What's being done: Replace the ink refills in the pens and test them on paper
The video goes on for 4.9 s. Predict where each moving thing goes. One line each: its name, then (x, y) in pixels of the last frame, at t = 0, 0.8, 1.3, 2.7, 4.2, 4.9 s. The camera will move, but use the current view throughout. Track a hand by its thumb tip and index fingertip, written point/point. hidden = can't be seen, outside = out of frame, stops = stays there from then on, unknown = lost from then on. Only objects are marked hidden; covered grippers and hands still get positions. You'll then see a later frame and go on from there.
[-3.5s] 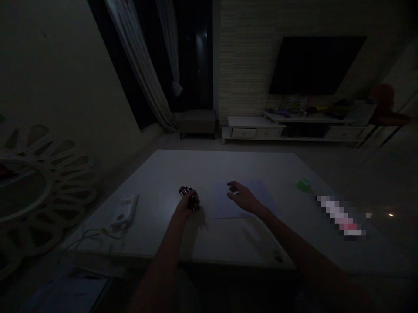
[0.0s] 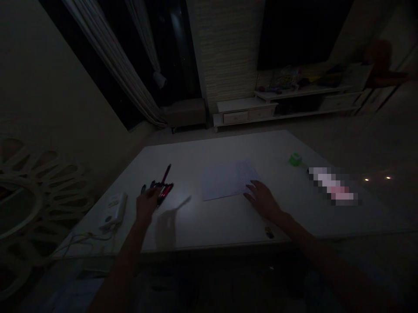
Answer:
purple pen: hidden (243, 192) (234, 201) (224, 204) (210, 205) (203, 206)
right hand: (245, 194)/(244, 188) (245, 196)/(243, 199) (239, 193)/(244, 207) (232, 204)/(231, 202) (236, 199)/(236, 197) (242, 195)/(241, 193)

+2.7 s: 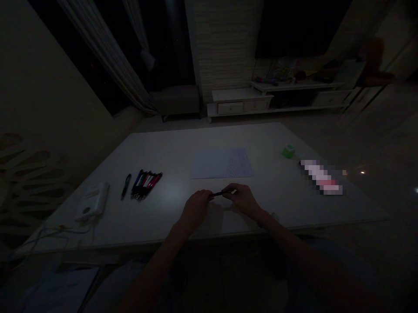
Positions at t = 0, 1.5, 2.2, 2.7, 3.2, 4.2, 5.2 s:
purple pen: (214, 195) (200, 196) (193, 197) (199, 198) (212, 195) (213, 197) (202, 192)
black pen grip section: hidden (224, 189) (231, 186) stops
thin ink refill: hidden (212, 193) (208, 192) (215, 194) (226, 195) (230, 194) (233, 191)
left hand: (210, 198)/(212, 198) (206, 196)/(208, 191) (201, 196)/(200, 197) (206, 198)/(206, 199) (217, 196)/(219, 196) (176, 195)/(176, 196) (208, 194)/(210, 192)
right hand: (223, 195)/(222, 193) (227, 190)/(227, 188) (233, 186)/(232, 184) (234, 191)/(233, 190) (246, 187)/(245, 187) (278, 184)/(277, 184) (238, 192)/(236, 192)

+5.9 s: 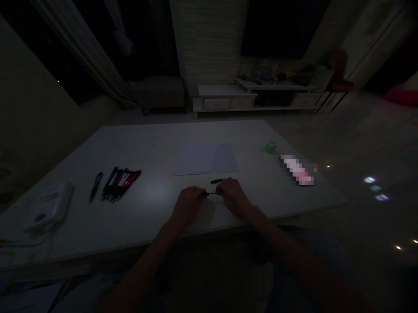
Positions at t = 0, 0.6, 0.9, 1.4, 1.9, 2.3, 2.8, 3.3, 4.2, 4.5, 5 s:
purple pen: (198, 195) (199, 198) (198, 197) (187, 190) (190, 193) (191, 193) (192, 195) stops
thin ink refill: (213, 193) (209, 195) (207, 196) (193, 178) (200, 184) (202, 185) (204, 189) (207, 192) stops
left hand: (204, 196)/(206, 195) (207, 201)/(209, 194) (205, 201)/(207, 193) (194, 187)/(196, 189) (197, 190)/(199, 192) (198, 191)/(199, 194) (199, 196)/(199, 197) (201, 198)/(201, 199) stops
right hand: (218, 192)/(217, 193) (214, 195)/(214, 196) (213, 197)/(212, 198) (227, 181)/(226, 177) (220, 188)/(219, 186) (220, 187)/(219, 184) (219, 185)/(216, 183) (213, 190)/(211, 192) stops

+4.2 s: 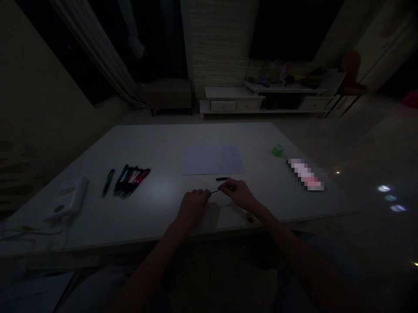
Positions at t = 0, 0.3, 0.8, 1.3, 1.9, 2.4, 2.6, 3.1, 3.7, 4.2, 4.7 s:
purple pen: (202, 195) (202, 196) (201, 196) (202, 196) (198, 195) (193, 194) (194, 195) (205, 194) (208, 198) stops
black pen grip section: (223, 179) (223, 179) (223, 179) (223, 179) (222, 179) (219, 184) (217, 187) (214, 192) hidden hidden hidden
thin ink refill: (214, 191) (214, 192) (214, 192) (215, 193) (212, 190) (205, 188) (207, 190) hidden hidden hidden hidden
left hand: (208, 197)/(208, 198) (209, 198)/(209, 198) (208, 198)/(209, 198) (209, 199)/(209, 199) (207, 195)/(207, 196) (199, 194)/(199, 195) (201, 195)/(201, 196) (207, 198)/(208, 194) (209, 201)/(209, 198) stops
right hand: (220, 189)/(218, 190) (221, 190)/(219, 191) (222, 190)/(220, 191) (221, 192)/(220, 193) (224, 187)/(222, 182) (224, 184)/(223, 183) (223, 187)/(223, 186) (219, 191)/(218, 191) (216, 193)/(218, 201) (217, 192)/(222, 203) (216, 192)/(222, 204)

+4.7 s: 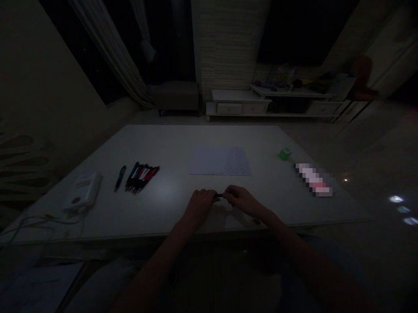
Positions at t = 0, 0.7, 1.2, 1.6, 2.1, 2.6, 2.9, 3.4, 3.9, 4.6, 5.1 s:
purple pen: (216, 196) (219, 193) (250, 170) (257, 165) (243, 166) (227, 171) (227, 174) (231, 174) (263, 162) (265, 163) (266, 163)
left hand: (219, 201)/(216, 199) (213, 197)/(214, 193) (205, 182)/(202, 172) (211, 189)/(209, 181) (210, 192)/(211, 184) (210, 192)/(211, 184) (210, 192)/(211, 184) (210, 192)/(211, 184) (207, 189)/(208, 183) (142, 172)/(141, 171) (128, 182)/(124, 187)
right hand: (225, 192)/(229, 204) (228, 194)/(228, 200) (248, 164)/(245, 176) (268, 154)/(261, 169) (244, 153)/(235, 165) (220, 171)/(220, 176) (223, 175)/(221, 180) (225, 174)/(223, 177) (260, 165)/(261, 155) (266, 163)/(270, 160) (272, 163)/(273, 161)

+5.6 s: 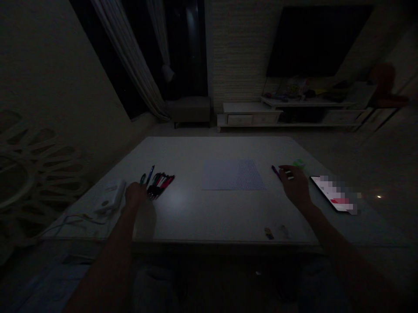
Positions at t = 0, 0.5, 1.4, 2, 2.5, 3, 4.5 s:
blue pen: (149, 177) (235, 179) (233, 196) (229, 199) (229, 200) (223, 199) (208, 206)
left hand: (149, 184)/(146, 191) (238, 197)/(238, 199) (232, 200)/(231, 201) (228, 203)/(227, 203) (228, 204)/(228, 203) (227, 204)/(228, 200) (213, 208)/(214, 211)
right hand: (281, 170)/(280, 168) (238, 193)/(235, 196) (240, 196)/(242, 203) (237, 200)/(237, 202) (236, 198)/(237, 203) (238, 201)/(239, 199) (243, 201)/(243, 202)

